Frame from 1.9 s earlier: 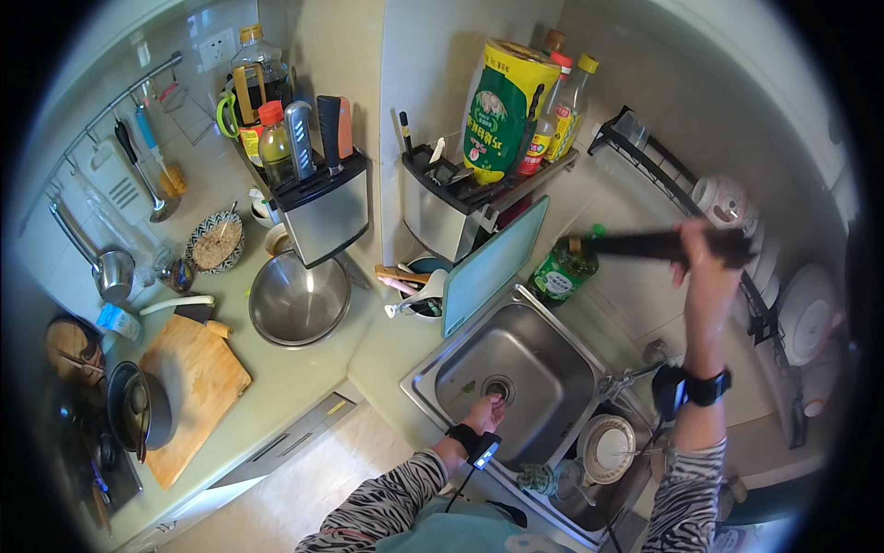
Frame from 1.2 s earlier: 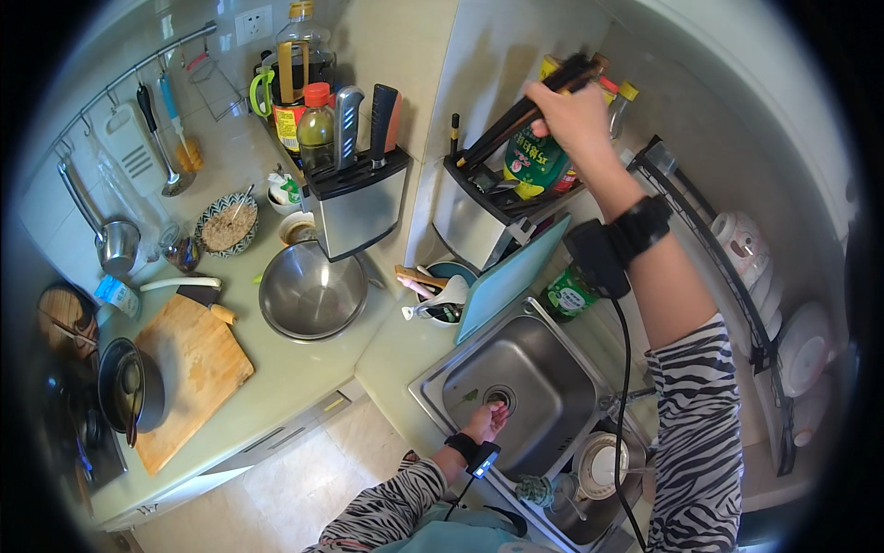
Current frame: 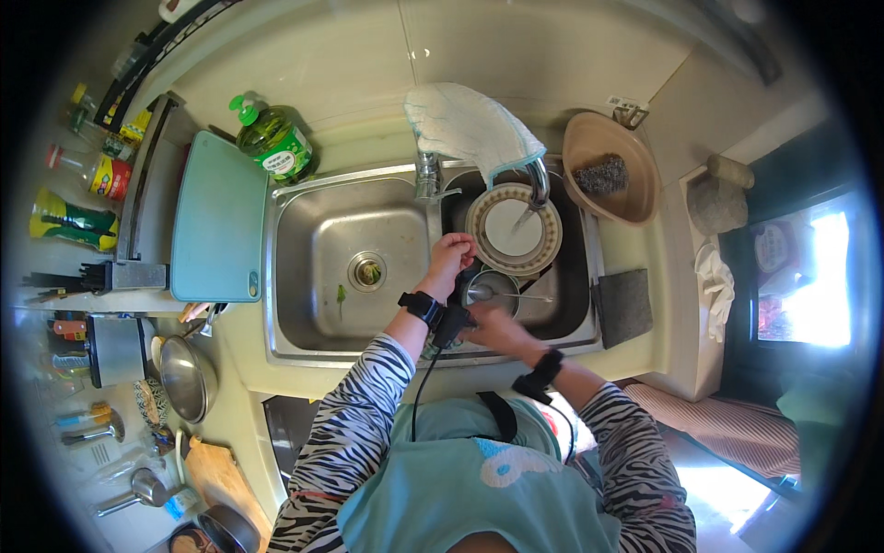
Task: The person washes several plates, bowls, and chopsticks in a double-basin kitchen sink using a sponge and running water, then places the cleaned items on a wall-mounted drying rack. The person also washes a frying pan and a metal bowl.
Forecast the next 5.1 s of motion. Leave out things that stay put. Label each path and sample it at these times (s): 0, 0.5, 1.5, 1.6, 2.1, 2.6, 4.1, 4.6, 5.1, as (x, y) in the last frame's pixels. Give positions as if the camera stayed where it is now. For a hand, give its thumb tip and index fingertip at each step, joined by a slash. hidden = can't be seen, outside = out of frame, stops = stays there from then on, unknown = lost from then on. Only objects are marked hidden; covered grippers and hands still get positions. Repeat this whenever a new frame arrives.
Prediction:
green dishcloth: (497, 303) (549, 271) (508, 226) (511, 232) (501, 246) (507, 259) (532, 225) hidden hidden
white bowl with pink pattern: (514, 228) (513, 228) (511, 238) (512, 239) (509, 246) (505, 235) (510, 259) (519, 250) (519, 267)
left hand: (468, 243)/(470, 237) (492, 237)/(485, 232) (516, 248)/(504, 225) (512, 248)/(500, 224) (496, 251)/(502, 246) (487, 222)/(493, 217) (491, 240)/(503, 238) (500, 244)/(514, 238) (523, 262)/(525, 255)
right hand: (464, 333)/(466, 321) (539, 271)/(551, 265) (514, 240)/(513, 233) (509, 241)/(505, 236) (504, 246)/(499, 238) (512, 266)/(506, 252) (530, 223)/(531, 230) (525, 219)/(514, 219) (522, 236)/(507, 240)

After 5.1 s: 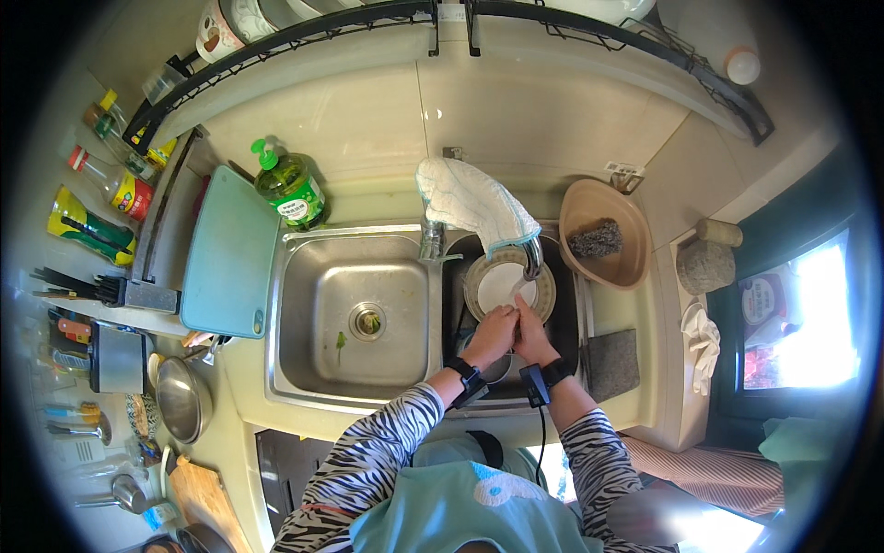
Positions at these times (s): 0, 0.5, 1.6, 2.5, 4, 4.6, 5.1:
green dishcloth: hidden hidden (513, 344) (522, 293) (490, 317) (493, 303) hidden
white bowl with pink pattern: (512, 326) (505, 298) (178, 43) (198, 47) stops
small white plate: (500, 286) (500, 286) (500, 286) (503, 287) (502, 304) (498, 316) (498, 306)
left hand: (517, 323)/(519, 317) (489, 305)/(488, 288) (166, 7)/(165, 45) (492, 304)/(484, 287) (478, 296)/(486, 293) (477, 298)/(496, 301) (485, 281)/(503, 301)
right hand: (517, 298)/(502, 301) (533, 299)/(532, 312) (517, 313)/(511, 317) (518, 304)/(522, 295) (489, 324)/(492, 312) (502, 311)/(505, 290) (496, 328)/(500, 309)

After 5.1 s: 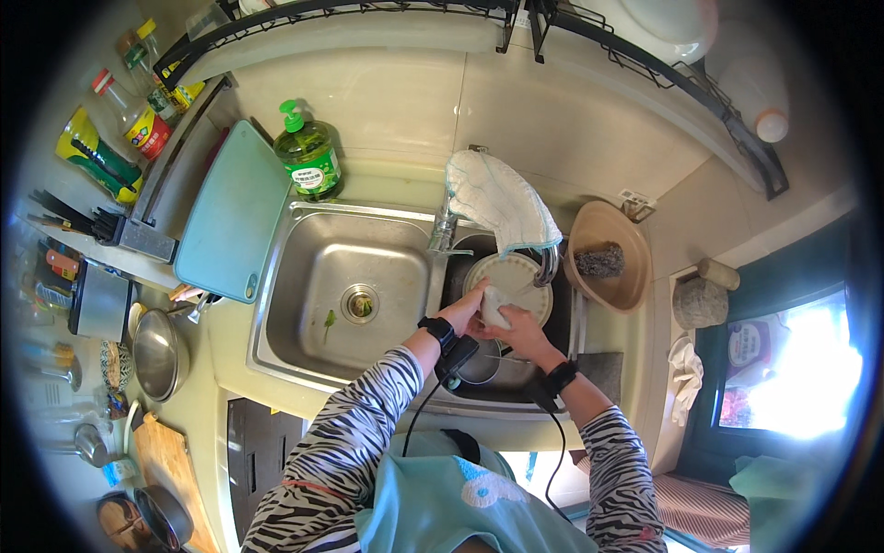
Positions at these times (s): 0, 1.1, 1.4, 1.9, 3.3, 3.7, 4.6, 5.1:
green dishcloth: hidden (511, 337) (507, 304) (528, 309) stops
small white plate: (496, 308) (499, 302) (503, 287) (499, 335) (760, 100) (761, 128) hidden hidden
mint green steel-lined bowl with handles: (479, 361) (479, 361) (479, 361) (479, 361) (479, 361) (479, 361) (483, 357) (507, 306)
metal spoon: hidden hidden hidden hidden (506, 359) (506, 359) (511, 339) (527, 324)
left hand: (486, 282)/(499, 304) (486, 301)/(492, 296) (490, 309)/(491, 305) (477, 316)/(487, 312) (471, 335)/(479, 335) (459, 315)/(461, 310) (462, 339)/(459, 343) (493, 300)/(487, 279)
right hand: (490, 329)/(497, 311) (521, 304)/(512, 301) (499, 314)/(515, 302) (528, 321)/(514, 322) (787, 123)/(788, 110) (783, 141)/(782, 128) (526, 317)/(528, 303) (529, 312)/(533, 304)

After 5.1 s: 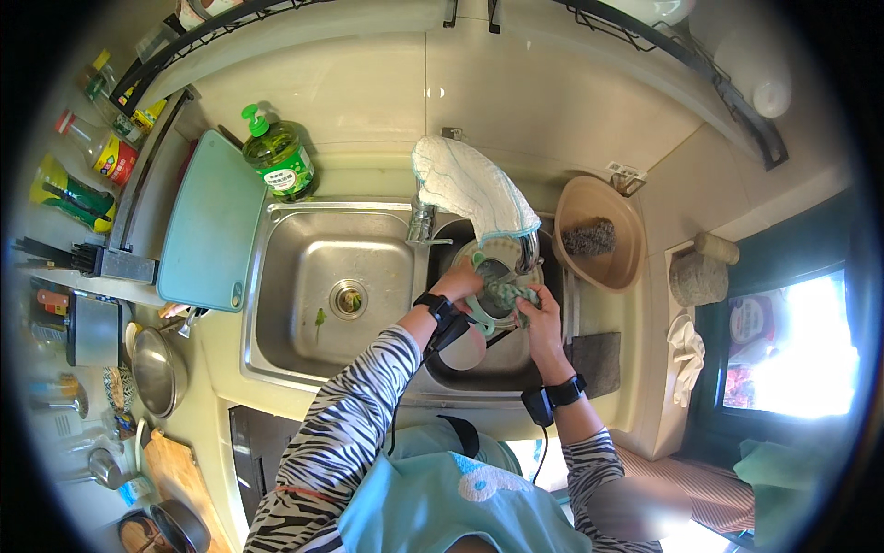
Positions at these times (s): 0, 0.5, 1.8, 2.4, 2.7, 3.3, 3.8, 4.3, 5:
green dishcloth: (514, 294) (523, 295) (512, 271) (489, 273) hidden hidden hidden hidden (508, 289)
mint green steel-lined bowl with handles: (495, 293) (499, 258) (485, 278) (488, 294) (492, 289) (489, 300) (506, 303) (499, 296) (511, 292)
metal spoon: (519, 309) (537, 291) stops
left hand: (480, 287)/(474, 265) (490, 284)/(485, 240) (475, 269)/(460, 259) (476, 279)/(475, 275) (465, 271)/(479, 269) (475, 265)/(488, 278) (510, 283)/(508, 265) (473, 280)/(494, 291) (484, 280)/(485, 286)
right hand: (518, 297)/(521, 289) (528, 298)/(532, 291) (515, 269)/(517, 266) (494, 282)/(499, 270) (490, 305)/(485, 293) (475, 311)/(478, 294) (505, 290)/(503, 272) (517, 278)/(507, 269) (504, 302)/(512, 297)

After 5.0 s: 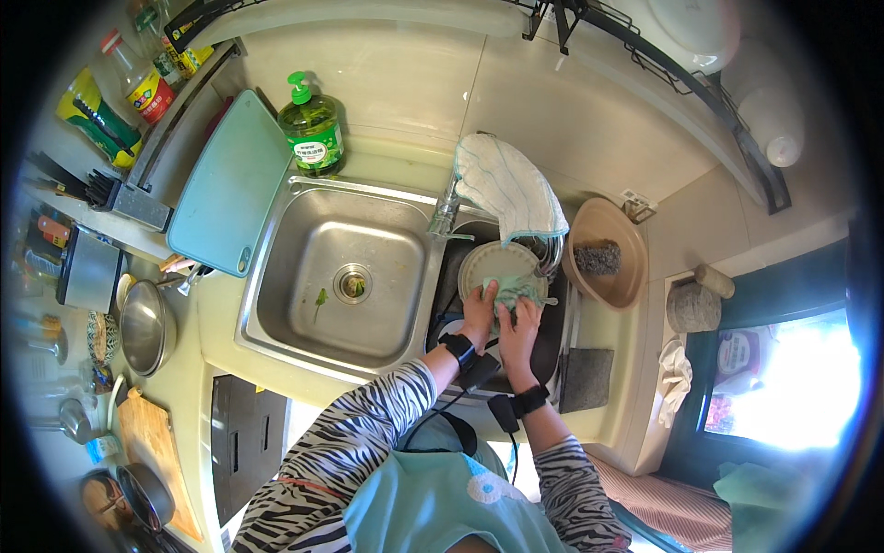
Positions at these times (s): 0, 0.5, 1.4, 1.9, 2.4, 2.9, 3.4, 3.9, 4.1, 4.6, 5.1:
green dishcloth: (517, 293) (520, 326) (511, 311) (504, 300) stops
mint green steel-lined bowl with handles: (519, 296) (505, 316) (498, 310) (483, 315) (410, 301) hidden hidden hidden hidden hidden hidden
left hand: (492, 283)/(490, 289) (494, 283)/(491, 292) (469, 321)/(482, 319) (458, 321)/(462, 296) (394, 320)/(383, 281) (377, 307)/(366, 277) (376, 323)/(366, 295) (429, 326)/(432, 316) (457, 315)/(461, 307) (488, 320)/(490, 326) (503, 314)/(512, 325)
right hand: (511, 305)/(519, 302) (533, 290)/(520, 295) (524, 308)/(525, 304) (503, 342)/(517, 325) (438, 312)/(450, 301) outside outside (608, 70)/(599, 73) (548, 285)/(540, 284) (525, 315)/(525, 320) (509, 322)/(507, 317)

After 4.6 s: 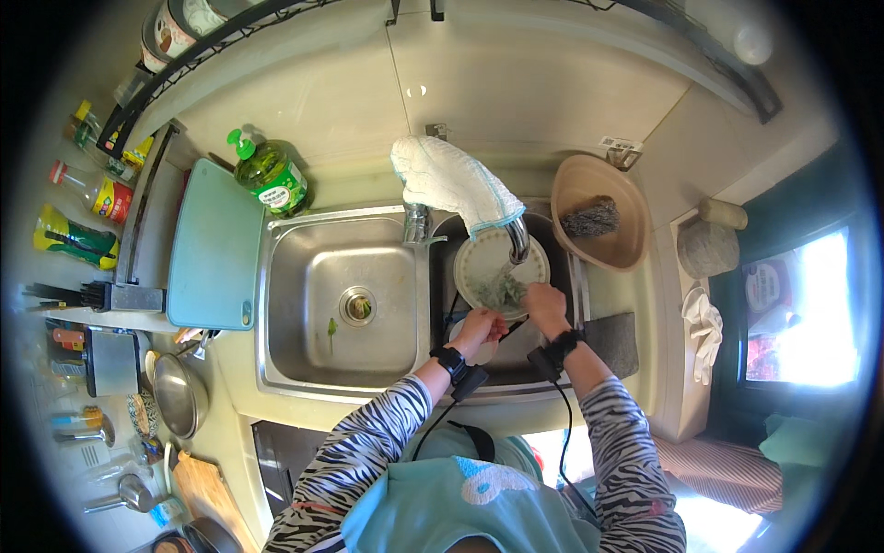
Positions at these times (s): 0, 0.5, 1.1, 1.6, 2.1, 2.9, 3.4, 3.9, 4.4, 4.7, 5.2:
green dishcloth: (503, 289) (503, 289) (486, 292) (500, 292) (464, 317) (499, 328) (502, 336) (524, 280) (514, 273) (522, 290) hidden
metal spoon: hidden hidden (499, 334) (486, 343) (471, 352) (44, 371) hidden hidden hidden hidden hidden
small pink bowl: (477, 344) (477, 344) (477, 344) (477, 344) (477, 344) (477, 344) (477, 344) (477, 342) (486, 348) (490, 323) (495, 282)
left hand: (496, 311)/(500, 316) (506, 303)/(518, 312) (485, 310)/(490, 315) (495, 317)/(500, 322) (458, 300)/(455, 302) (49, 383)/(43, 375) (77, 309)/(68, 291) (467, 324)/(467, 319) (473, 333)/(472, 328) (473, 320)/(479, 303) (504, 268)/(493, 253)
right hand: (534, 297)/(535, 301) (517, 309)/(514, 304) (496, 288)/(494, 284) (498, 284)/(510, 278) (466, 317)/(475, 301) (508, 324)/(512, 304) (509, 335)/(519, 314) (522, 302)/(517, 286) (510, 293)/(513, 279) (520, 279)/(524, 267) (508, 284)/(506, 279)

